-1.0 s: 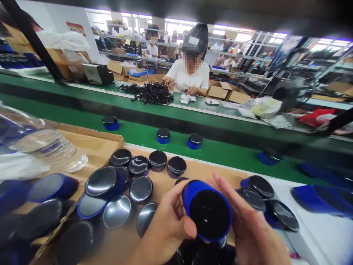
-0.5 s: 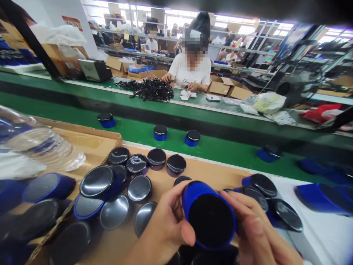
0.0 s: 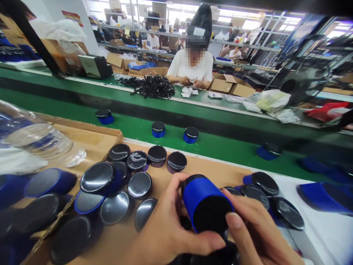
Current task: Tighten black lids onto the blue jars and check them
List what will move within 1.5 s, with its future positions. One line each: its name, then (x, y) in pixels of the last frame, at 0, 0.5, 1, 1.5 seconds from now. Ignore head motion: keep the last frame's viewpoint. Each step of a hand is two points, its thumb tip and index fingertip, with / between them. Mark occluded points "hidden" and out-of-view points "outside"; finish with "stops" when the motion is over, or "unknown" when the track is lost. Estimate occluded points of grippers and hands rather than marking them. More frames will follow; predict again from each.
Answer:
blue jar with black lid: (206, 205) (210, 205) (220, 238) (215, 157)
left hand: (226, 248)/(198, 182) (201, 221)/(203, 181) (224, 255)/(221, 198) (221, 240)/(229, 235)
right hand: (231, 208)/(228, 197) (220, 208)/(212, 185) (238, 207)/(196, 210) (211, 150)/(212, 145)

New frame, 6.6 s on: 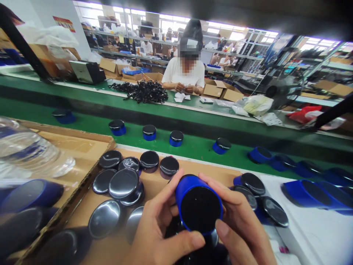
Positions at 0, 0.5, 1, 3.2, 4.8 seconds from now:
blue jar with black lid: (199, 204) (199, 204) (198, 203) (194, 200) (190, 198)
left hand: (210, 239)/(185, 172) (207, 237)/(184, 173) (207, 237)/(183, 173) (201, 230)/(179, 171) (190, 225)/(180, 173)
right hand: (217, 212)/(211, 188) (220, 207)/(210, 187) (220, 203)/(209, 188) (214, 202)/(207, 183) (209, 198)/(203, 186)

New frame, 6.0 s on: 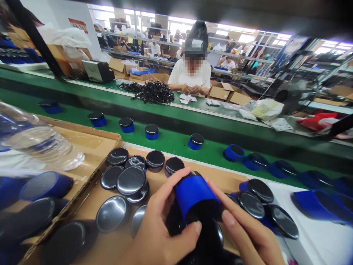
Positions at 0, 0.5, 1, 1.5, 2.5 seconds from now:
blue jar with black lid: (197, 199) (209, 217) (205, 218) (204, 215) (211, 223)
left hand: (197, 222)/(190, 171) (199, 232)/(205, 192) (203, 229)/(204, 187) (195, 225)/(204, 191) (203, 234)/(212, 195)

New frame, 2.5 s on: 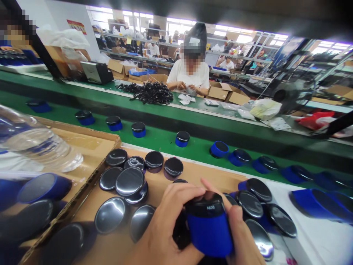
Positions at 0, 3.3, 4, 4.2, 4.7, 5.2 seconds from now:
blue jar with black lid: (208, 223) (216, 241) (215, 233) (216, 233) (217, 207) (119, 152)
left hand: (201, 234)/(209, 195) (220, 256)/(218, 219) (210, 239)/(218, 204) (210, 236)/(219, 204) (194, 214)/(201, 185) (203, 202)/(201, 191)
right hand: (231, 205)/(203, 182) (254, 240)/(215, 219) (229, 221)/(212, 201) (227, 219)/(212, 202) (213, 205)/(220, 186) (107, 172)/(109, 138)

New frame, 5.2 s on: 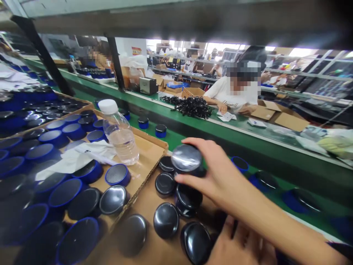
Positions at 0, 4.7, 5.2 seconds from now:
blue jar with black lid: (188, 162) (166, 159) (166, 159)
left hand: (274, 248)/(268, 231) outside/(303, 242) outside/(311, 246)

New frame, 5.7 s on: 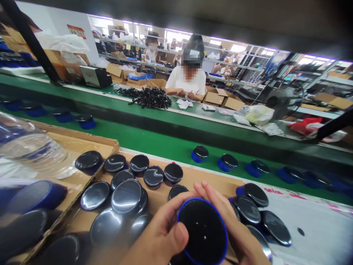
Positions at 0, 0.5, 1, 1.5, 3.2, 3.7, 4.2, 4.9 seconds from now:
blue jar with black lid: (202, 230) (204, 227) (206, 227) (201, 221) (207, 227) (206, 223) (206, 224) (209, 227)
left hand: (189, 234)/(202, 194) outside/(193, 191) outside/(196, 191) (209, 251)/(196, 185) (213, 259)/(202, 195) (209, 229)/(206, 186) (194, 226)/(209, 198) (195, 234)/(204, 196)
right hand: (206, 238)/(206, 187) (207, 207)/(197, 177) (225, 241)/(204, 188) (220, 221)/(206, 190) (215, 201)/(188, 210) (219, 223)/(212, 185) (212, 218)/(206, 194) (216, 199)/(198, 186)

